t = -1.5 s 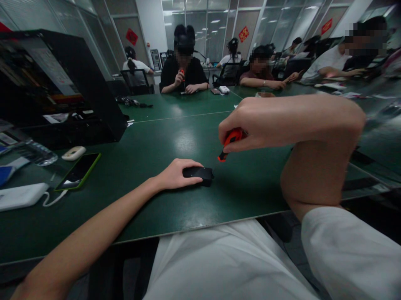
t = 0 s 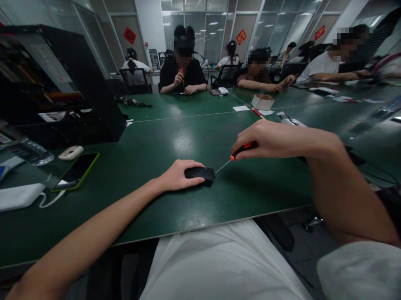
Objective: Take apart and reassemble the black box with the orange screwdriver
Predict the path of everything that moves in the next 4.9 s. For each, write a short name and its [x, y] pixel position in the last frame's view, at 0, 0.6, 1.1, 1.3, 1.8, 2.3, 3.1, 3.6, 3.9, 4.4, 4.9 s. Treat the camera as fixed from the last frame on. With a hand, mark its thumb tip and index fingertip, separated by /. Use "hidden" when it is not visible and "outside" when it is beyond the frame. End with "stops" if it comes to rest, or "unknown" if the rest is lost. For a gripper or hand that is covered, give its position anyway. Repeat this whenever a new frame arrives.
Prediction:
orange and black screwdriver: [240, 151] [225, 157] [220, 156] [219, 155] [220, 148] [216, 153] [212, 155] [212, 153] [210, 155] [210, 152] [206, 155]
black box with green circuit board: [200, 178] [200, 176] [199, 175] [199, 176] [199, 175] [199, 176] [198, 175] [198, 175] [199, 175] [199, 172] [198, 168]
flat black box lid: [200, 172] [200, 171] [200, 170] [200, 171] [199, 170] [200, 171] [198, 171] [199, 170] [199, 170] [199, 166] [198, 163]
left hand: [204, 181]/[206, 169] [204, 179]/[205, 168] [203, 179]/[205, 168] [203, 179]/[204, 167] [203, 178]/[205, 168] [204, 178]/[205, 167] [203, 178]/[204, 167] [203, 178]/[203, 166] [202, 179]/[202, 167] [193, 174]/[193, 162] [193, 172]/[191, 161]
right hand: [236, 159]/[233, 159] [224, 163]/[223, 164] [218, 161]/[217, 161] [212, 154]/[219, 157] [211, 144]/[222, 148] [207, 146]/[221, 153] [203, 147]/[216, 156] [206, 144]/[215, 154] [204, 146]/[213, 156] [203, 143]/[212, 151] [198, 146]/[208, 157]

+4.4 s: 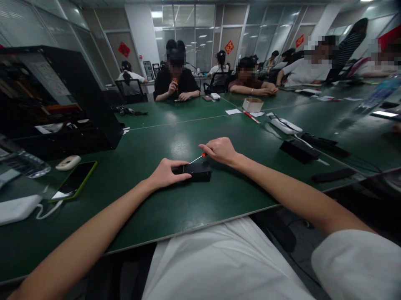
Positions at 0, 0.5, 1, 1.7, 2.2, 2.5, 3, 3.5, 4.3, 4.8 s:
orange and black screwdriver: [206, 154] [202, 158] [205, 147] [210, 165] stops
flat black box lid: [196, 168] [195, 166] [194, 166] [192, 160] stops
left hand: [191, 176]/[190, 165] [191, 174]/[188, 164] [191, 173]/[188, 164] [186, 163]/[184, 158] [188, 170]/[187, 153] [190, 175]/[188, 151] [189, 174]/[188, 151] [190, 175]/[188, 156] stops
right hand: [199, 146]/[208, 153] [194, 149]/[205, 159] [204, 144]/[209, 149] [197, 166]/[191, 158] [196, 156]/[199, 159] [197, 158]/[197, 160] [198, 158]/[200, 160] [198, 159]/[200, 161] [197, 159]/[204, 162] [197, 160]/[204, 163]

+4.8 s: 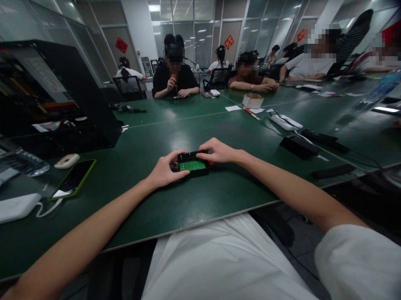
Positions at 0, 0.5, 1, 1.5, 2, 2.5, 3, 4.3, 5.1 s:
black box with green circuit board: [193, 168] [193, 169] [193, 169] [191, 169] [236, 113] [257, 119] [270, 132] stops
flat black box lid: [191, 157] [191, 157] [191, 157] [168, 141] [180, 148] [187, 159] [184, 155] [268, 123] [269, 124]
left hand: [190, 172]/[188, 154] [189, 172]/[187, 153] [189, 171]/[188, 153] [162, 144]/[165, 145] [172, 148]/[174, 151] [180, 154]/[180, 156] [183, 159]/[184, 154] [181, 159]/[184, 152] [182, 160]/[187, 157]
right hand: [196, 157]/[204, 160] [196, 157]/[204, 160] [196, 157]/[204, 160] [194, 173]/[188, 159] [234, 116]/[237, 105] [249, 119]/[250, 114] [189, 162]/[194, 161] [266, 126]/[269, 125] [267, 127]/[262, 123]

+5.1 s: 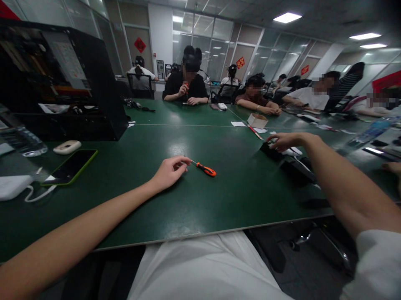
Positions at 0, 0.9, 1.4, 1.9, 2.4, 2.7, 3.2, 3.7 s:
black rectangular box: [296, 173] [296, 173] [296, 173] [296, 173] [296, 173] [296, 173] [296, 173] [283, 178]
left hand: [187, 166]/[192, 163] [189, 168]/[193, 168] [189, 169]/[194, 170] [189, 169]/[194, 171] [189, 169]/[194, 171] [190, 169]/[194, 171] [190, 171]/[195, 173] [182, 174]/[182, 185]

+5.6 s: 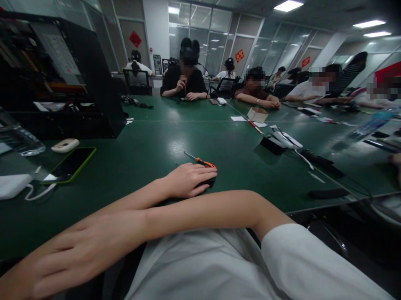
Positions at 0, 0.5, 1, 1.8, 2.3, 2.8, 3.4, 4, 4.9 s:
orange and black screwdriver: [203, 163] [203, 163] [203, 163] [203, 163] [203, 163] [203, 163] [204, 163] [213, 148] [217, 139]
flat black box lid: [275, 142] [275, 142] [283, 141] [291, 139] [199, 174] [197, 175] [197, 173] [200, 173] [201, 172]
black rectangular box: [207, 182] [206, 183] [206, 182] [207, 182] [197, 183] [196, 183] [195, 182] [198, 180] [197, 179]
left hand: [207, 187]/[218, 177] [208, 185]/[217, 180] [208, 185]/[218, 178] [204, 185]/[215, 179] [186, 181]/[188, 171] [186, 175]/[192, 171] [181, 176]/[194, 170] [205, 182]/[208, 172] [204, 180]/[205, 170]
right hand: [75, 277]/[77, 280] [220, 167]/[219, 166] unknown

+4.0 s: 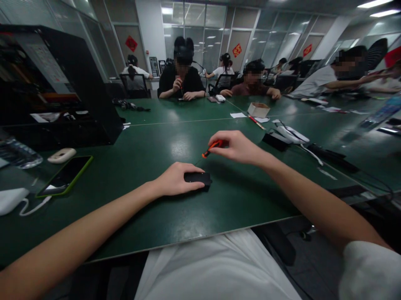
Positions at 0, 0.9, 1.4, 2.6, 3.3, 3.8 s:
orange and black screwdriver: [211, 149] [211, 141] [209, 144] stops
left hand: [204, 186]/[207, 175] [203, 184]/[205, 172] [203, 184]/[205, 172] [201, 185]/[201, 172] stops
right hand: [209, 151]/[208, 149] [209, 145]/[205, 144] [207, 148]/[200, 148] [206, 146]/[198, 144] stops

